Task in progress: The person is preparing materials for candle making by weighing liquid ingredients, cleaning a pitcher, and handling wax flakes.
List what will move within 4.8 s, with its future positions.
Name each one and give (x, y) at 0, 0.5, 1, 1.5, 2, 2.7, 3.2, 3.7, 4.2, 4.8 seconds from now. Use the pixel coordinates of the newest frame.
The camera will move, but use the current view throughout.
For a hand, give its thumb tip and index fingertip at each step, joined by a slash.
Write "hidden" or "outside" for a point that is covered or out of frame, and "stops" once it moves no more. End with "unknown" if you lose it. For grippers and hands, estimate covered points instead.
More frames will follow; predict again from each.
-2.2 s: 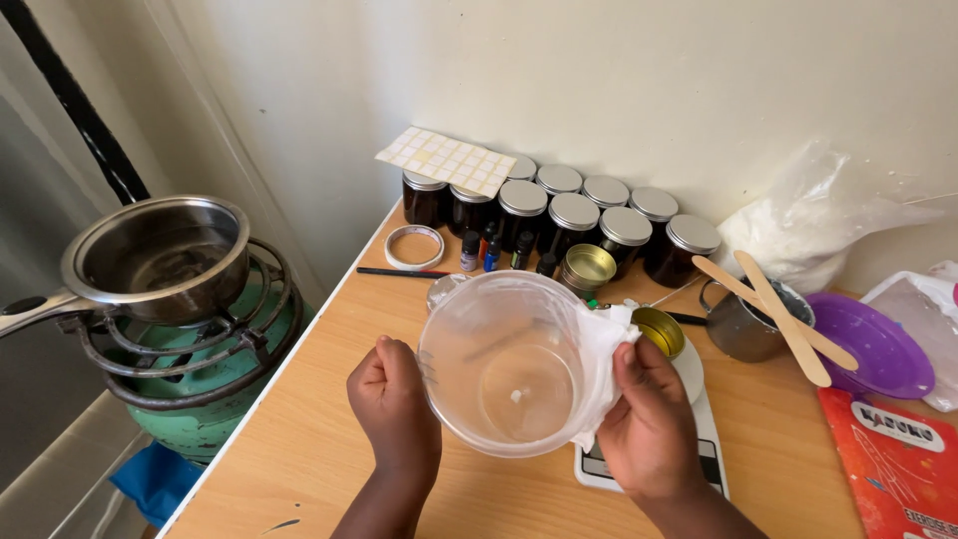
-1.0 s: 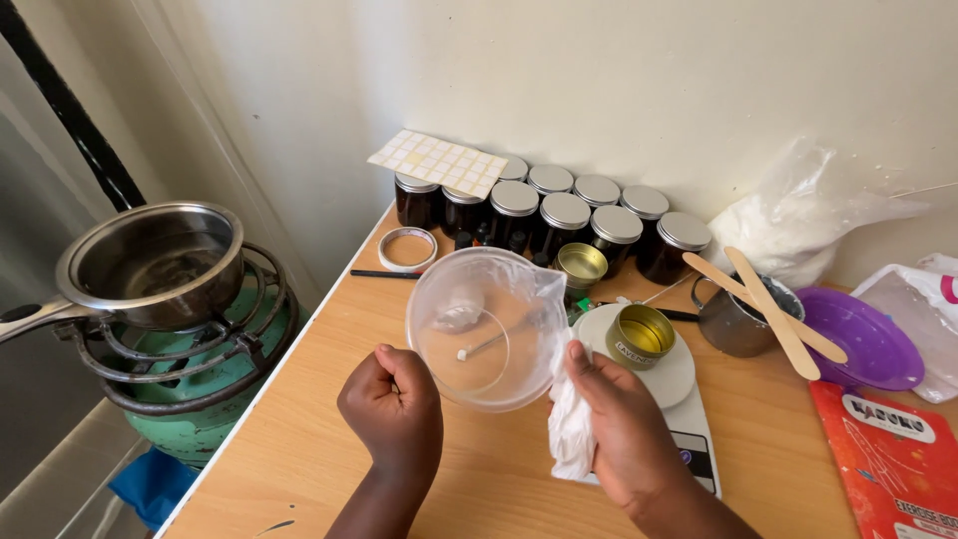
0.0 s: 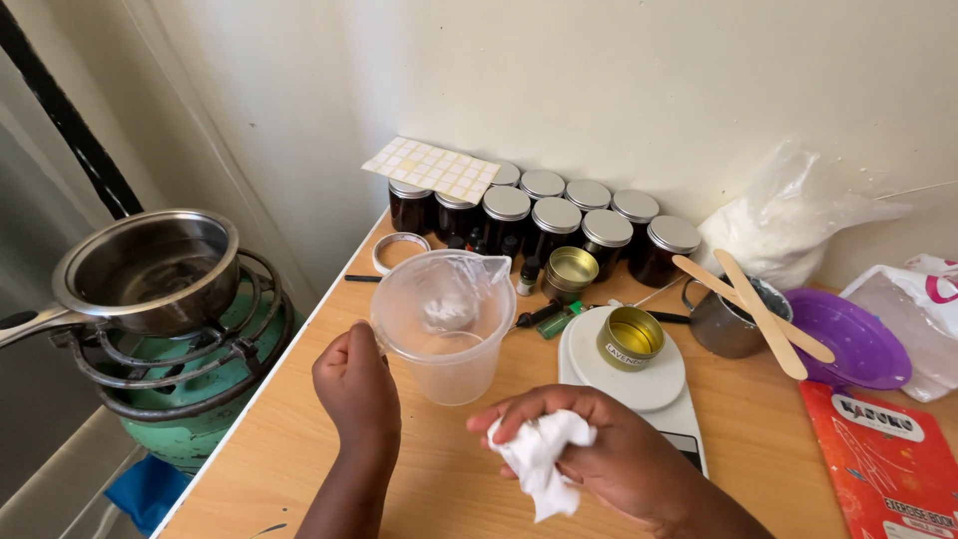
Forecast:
clear plastic pitcher: (445, 325) (453, 334) (454, 348) (430, 329) (367, 306) (355, 307) (372, 315) (356, 317) stops
white paper tissue: (542, 455) (689, 388) (824, 412) (914, 428) stops
labeled gold tin of yellow oil: (629, 338) (629, 338) (629, 338) (629, 338) (634, 341) (616, 344) (512, 383) (488, 405) (494, 409) (498, 399)
left hand: (369, 342)/(352, 382) (377, 342)/(360, 382) (378, 335)/(349, 376) (349, 326)/(331, 375) (293, 324)/(301, 370) (278, 327)/(301, 361) (297, 332)/(287, 375) (281, 336)/(272, 377) stops
right hand: (519, 452)/(503, 439) (674, 354)/(631, 323) unknown

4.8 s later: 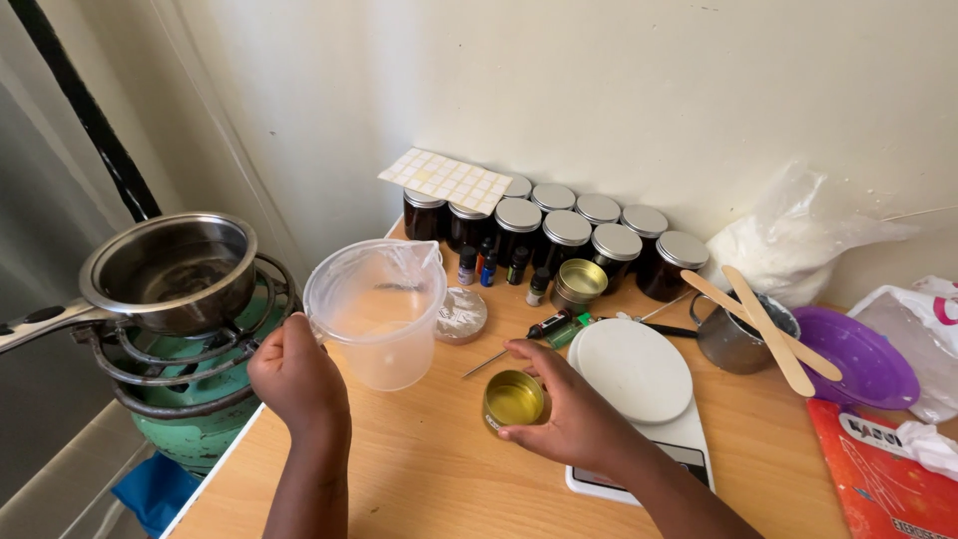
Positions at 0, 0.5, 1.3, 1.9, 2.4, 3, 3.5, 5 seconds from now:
clear plastic pitcher: (377, 311) (379, 314) (378, 313) (375, 312) (375, 311) (376, 311) (380, 313) (405, 325)
labeled gold tin of yellow oil: (513, 401) (514, 399) (512, 404) (513, 343) (508, 297) (501, 290) (511, 295) (511, 295)
pair of wooden stirring sticks: (765, 328) (765, 328) (765, 328) (765, 328) (765, 328) (765, 328) (765, 328) (691, 247)
left hand: (303, 333)/(294, 375) (306, 332)/(300, 374) (306, 333)/(295, 375) (300, 327)/(320, 363) (302, 326)/(319, 364) (301, 325)/(321, 363) (306, 325)/(322, 367) (306, 327)/(300, 327)
right hand: (500, 434)/(508, 345) (505, 433)/(504, 362) (501, 444)/(502, 351) (515, 385)/(510, 310) (504, 321)/(505, 271) (496, 312)/(499, 259) (669, 331)/(662, 324) (725, 296)/(724, 272)

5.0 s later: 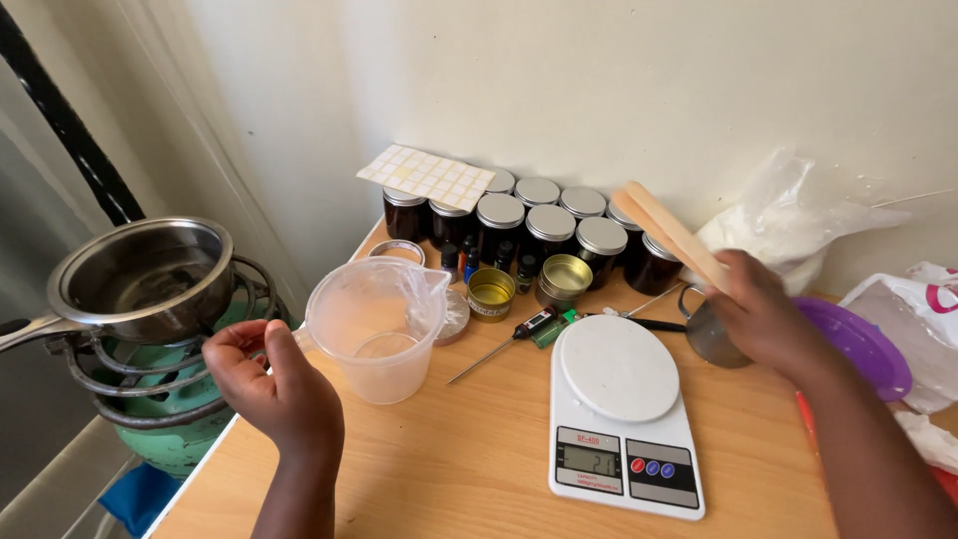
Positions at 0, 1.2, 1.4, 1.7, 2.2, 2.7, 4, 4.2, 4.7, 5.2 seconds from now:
clear plastic pitcher: (376, 328) (376, 328) (376, 328) (376, 328) (376, 328) (376, 328) (376, 328) (376, 328) (380, 323) (332, 314)
pair of wooden stirring sticks: (674, 240) (580, 223) stops
gray metal mug: (720, 332) (720, 332) (724, 324) (734, 314) (623, 340) (631, 338) stops
plastic bag of wax flakes: (771, 229) (771, 229) (771, 229) (771, 229) (771, 229) (771, 229) (771, 229) (760, 236) (774, 227) (797, 135)
wooden scooping stick: hidden hidden hidden hidden hidden hidden hidden hidden (882, 151) (891, 34)
left hand: (269, 335)/(264, 335) (276, 339)/(265, 335) (279, 339)/(267, 336) (287, 340)/(277, 338) (299, 336)/(290, 331) (300, 334)/(289, 313) (343, 346)/(336, 329) (338, 342)/(329, 325) (278, 317)/(311, 336) (227, 336)/(253, 373)
right hand: (710, 289)/(710, 264) (726, 295)/(772, 258) (715, 326)/(751, 272) (729, 323)/(755, 261) (617, 363)/(630, 275) (694, 476)/(658, 465) (789, 231)/(829, 241) (790, 218)/(828, 236) (871, 187)/(863, 214) outside/(940, 85)

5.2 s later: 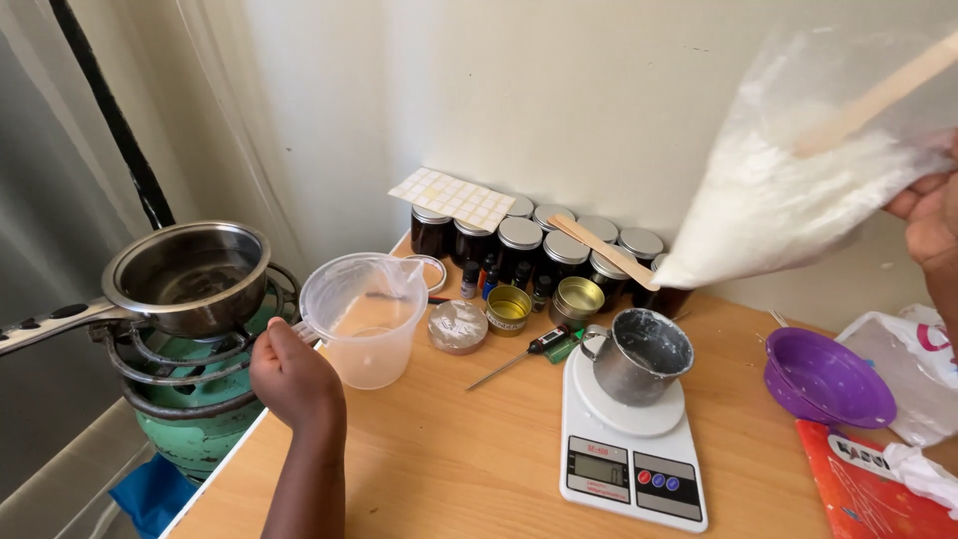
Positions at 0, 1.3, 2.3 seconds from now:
plastic bag of wax flakes: (793, 180) (511, 346) (499, 317)
wooden scooping stick: (877, 97) (566, 271) (653, 258)
left hand: (273, 330)/(295, 365) (441, 318)/(483, 316) (424, 311)/(474, 289)
right hand: (949, 129)/(922, 144) (630, 397)/(583, 357) (700, 217)/(714, 224)

